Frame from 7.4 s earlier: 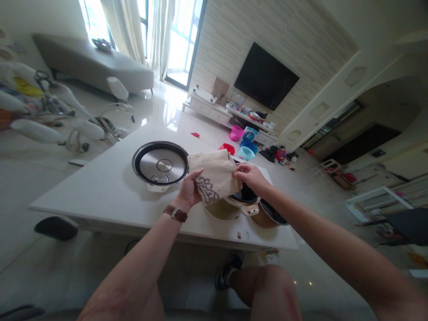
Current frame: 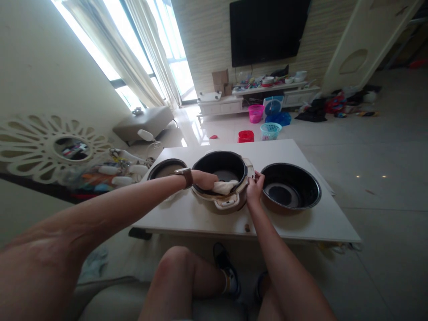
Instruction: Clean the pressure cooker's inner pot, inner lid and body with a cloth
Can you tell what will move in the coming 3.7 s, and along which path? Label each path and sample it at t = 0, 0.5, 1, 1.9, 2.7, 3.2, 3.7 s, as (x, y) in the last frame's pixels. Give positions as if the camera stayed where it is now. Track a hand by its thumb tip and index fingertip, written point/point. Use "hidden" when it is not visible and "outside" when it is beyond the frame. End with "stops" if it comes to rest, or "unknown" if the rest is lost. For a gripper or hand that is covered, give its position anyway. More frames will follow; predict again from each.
beige patterned cloth: (225, 187) (213, 184) (226, 159) hidden (200, 172) (210, 150) (230, 166)
left hand: (210, 190)/(213, 193) (210, 188)/(211, 189) (217, 160)/(219, 158) unknown

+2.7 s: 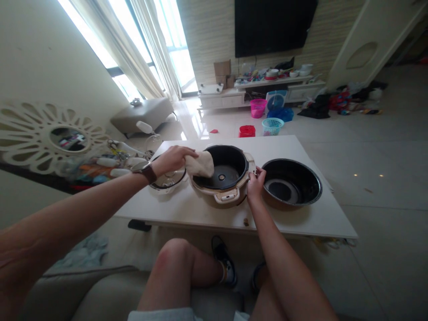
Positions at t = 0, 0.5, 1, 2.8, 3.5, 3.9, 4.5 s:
beige patterned cloth: (201, 165) (211, 143) (232, 160) hidden (185, 212) stops
left hand: (182, 160)/(198, 158) (200, 143)/(204, 135) (230, 158)/(238, 154) unknown
right hand: (251, 173)/(256, 168) (251, 172)/(255, 168) (251, 173)/(256, 168) (254, 173)/(259, 168) (253, 172)/(259, 168) (253, 171)/(259, 168) (236, 195)/(232, 197)

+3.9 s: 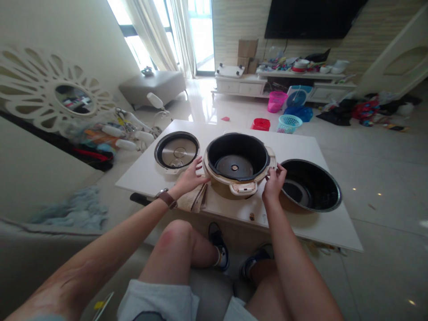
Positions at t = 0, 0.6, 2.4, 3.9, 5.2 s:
left hand: (211, 180)/(206, 158) (207, 150)/(209, 150) (202, 142)/(202, 150) (203, 146)/(204, 155) (204, 146)/(205, 154)
right hand: (272, 168)/(277, 165) (252, 189)/(246, 190) (267, 161)/(272, 166) (270, 161)/(268, 165) (266, 169)/(268, 163)

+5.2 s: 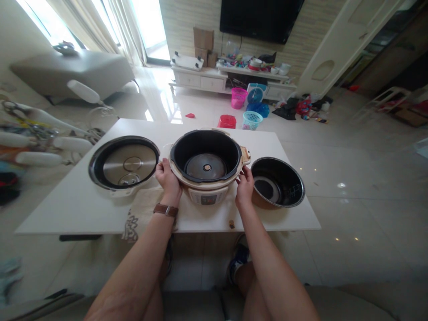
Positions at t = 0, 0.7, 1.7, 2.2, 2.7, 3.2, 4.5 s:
copper and black inner pot: (277, 183) (277, 183) (277, 183) (277, 183) (277, 183) (277, 183) (291, 183)
right hand: (240, 173)/(241, 166) (240, 174)/(241, 166) (240, 175)/(241, 166) (239, 175)/(241, 166) (239, 175)/(242, 166) (240, 175)/(241, 166) (312, 200)/(326, 196)

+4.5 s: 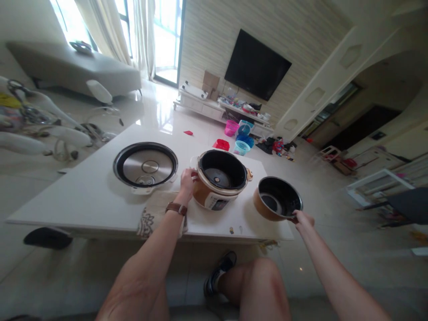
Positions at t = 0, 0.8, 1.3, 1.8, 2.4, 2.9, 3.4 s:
pressure cooker body: (220, 180) (214, 184) (215, 190) (217, 189) (215, 189) (217, 185) (217, 186)
copper and black inner pot: (278, 199) (246, 154) (230, 161) (226, 166) (225, 167) stops
left hand: (194, 168)/(194, 172) (196, 172)/(196, 174) (197, 173)/(197, 173) (197, 173)/(197, 173) (197, 173)/(197, 173) (196, 173)/(197, 173) (176, 172)/(168, 169)
right hand: (291, 212)/(299, 209) (268, 168)/(273, 165) (248, 168)/(255, 167) (246, 172)/(250, 170) (246, 172)/(249, 172) (245, 176)/(247, 180) (252, 177)/(254, 184)

